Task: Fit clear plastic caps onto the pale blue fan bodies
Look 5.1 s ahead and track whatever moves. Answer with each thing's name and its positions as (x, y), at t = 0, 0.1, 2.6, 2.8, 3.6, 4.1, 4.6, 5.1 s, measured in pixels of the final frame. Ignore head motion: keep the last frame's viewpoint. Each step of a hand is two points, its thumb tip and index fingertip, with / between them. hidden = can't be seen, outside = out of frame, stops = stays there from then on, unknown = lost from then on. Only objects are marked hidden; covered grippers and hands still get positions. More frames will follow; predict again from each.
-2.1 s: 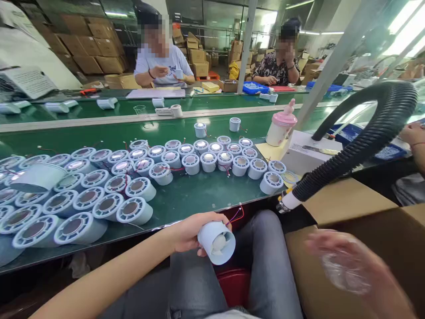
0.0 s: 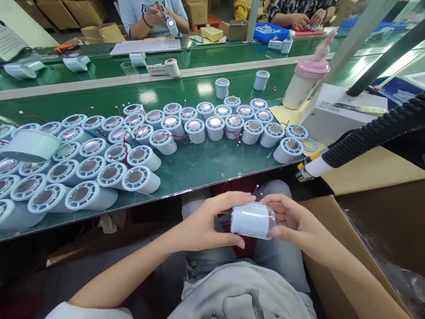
pale blue fan body: (250, 221) (250, 221) (187, 80) stops
clear plastic cap: (259, 222) (259, 222) (188, 83) stops
pale blue fan body: (195, 130) (195, 130) (195, 130) (195, 130) (216, 171) (240, 209) (255, 209) (256, 216)
clear plastic cap: hidden hidden hidden hidden hidden (264, 207) (266, 210) (266, 216)

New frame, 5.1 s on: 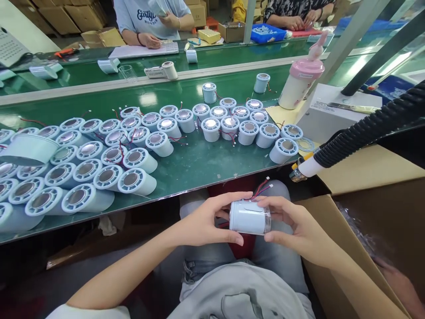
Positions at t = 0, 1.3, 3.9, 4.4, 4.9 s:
pale blue fan body: (248, 217) (250, 222) (191, 72) stops
clear plastic cap: (257, 218) (259, 222) (192, 75) stops
pale blue fan body: (211, 129) (211, 129) (204, 124) (201, 141) (227, 216)
left hand: (248, 246)/(253, 195) (243, 250)/(256, 201) (214, 118)/(211, 112) (206, 146)/(205, 134) (239, 194)/(239, 207)
right hand: (263, 235)/(257, 206) (265, 198)/(256, 227) unknown

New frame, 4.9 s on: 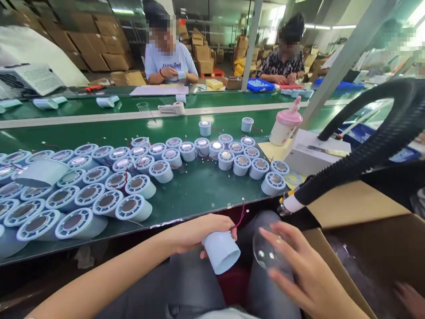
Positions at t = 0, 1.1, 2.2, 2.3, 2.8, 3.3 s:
pale blue fan body: (221, 251) (240, 245) (241, 253) (242, 253) (242, 256) (242, 251)
clear plastic cap: hidden (250, 247) (251, 255) (251, 255) (251, 258) (249, 253)
left hand: (233, 228)/(234, 241) (242, 270)/(246, 227) (237, 291)/(250, 234) (237, 292)/(250, 235) (236, 293)/(253, 238) (241, 279)/(248, 231)

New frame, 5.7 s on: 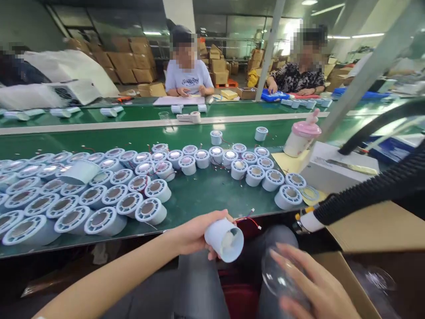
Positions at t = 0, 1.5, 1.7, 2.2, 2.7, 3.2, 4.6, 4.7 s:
pale blue fan body: (224, 239) (254, 261) (255, 262) (256, 265) (255, 268) (255, 266) (278, 270) (278, 275)
clear plastic cap: hidden (264, 264) (265, 266) (265, 269) (265, 271) (264, 269) (285, 274) (284, 279)
left hand: (228, 212)/(232, 230) (253, 289)/(262, 238) (254, 296)/(264, 241) (252, 301)/(264, 244) (247, 303)/(264, 247) (247, 301)/(262, 242) (279, 298)/(277, 246) (276, 314)/(281, 248)

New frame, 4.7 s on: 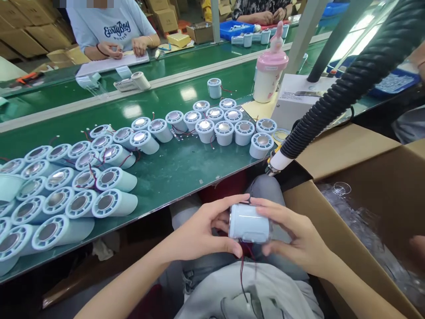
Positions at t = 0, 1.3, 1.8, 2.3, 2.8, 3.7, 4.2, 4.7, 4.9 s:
pale blue fan body: (248, 223) (218, 82) stops
clear plastic cap: (254, 224) (170, 97) stops
pale blue fan body: (116, 180) (116, 180) (156, 187) (195, 194) (226, 210) (234, 217) (236, 220) (238, 223) (239, 223)
clear plastic cap: hidden hidden hidden (259, 215) (253, 210) (249, 214) (251, 218) (252, 221) (252, 222)
left hand: (247, 256)/(250, 199) (177, 93)/(172, 89) (126, 187)/(104, 194) (194, 188)/(194, 187) (238, 225)/(235, 198) (236, 246)/(237, 196) (236, 250)/(239, 198) (235, 252)/(240, 202) (232, 253)/(240, 204)

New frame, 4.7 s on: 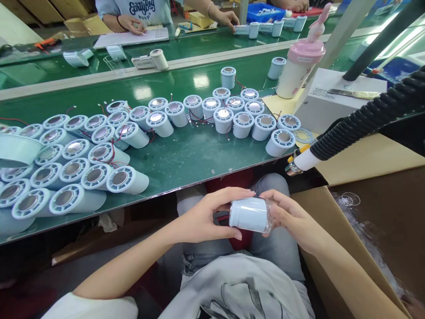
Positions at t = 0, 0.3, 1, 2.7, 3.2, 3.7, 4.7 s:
pale blue fan body: (248, 215) (249, 216) (249, 217) (188, 78) stops
clear plastic cap: (258, 216) (258, 217) (258, 218) (189, 82) stops
pale blue fan body: (127, 181) (127, 181) (127, 181) (127, 181) (121, 187) (208, 207) (241, 203)
right hand: (266, 204)/(258, 203) (264, 197)/(259, 210) (262, 193)/(246, 229) unknown

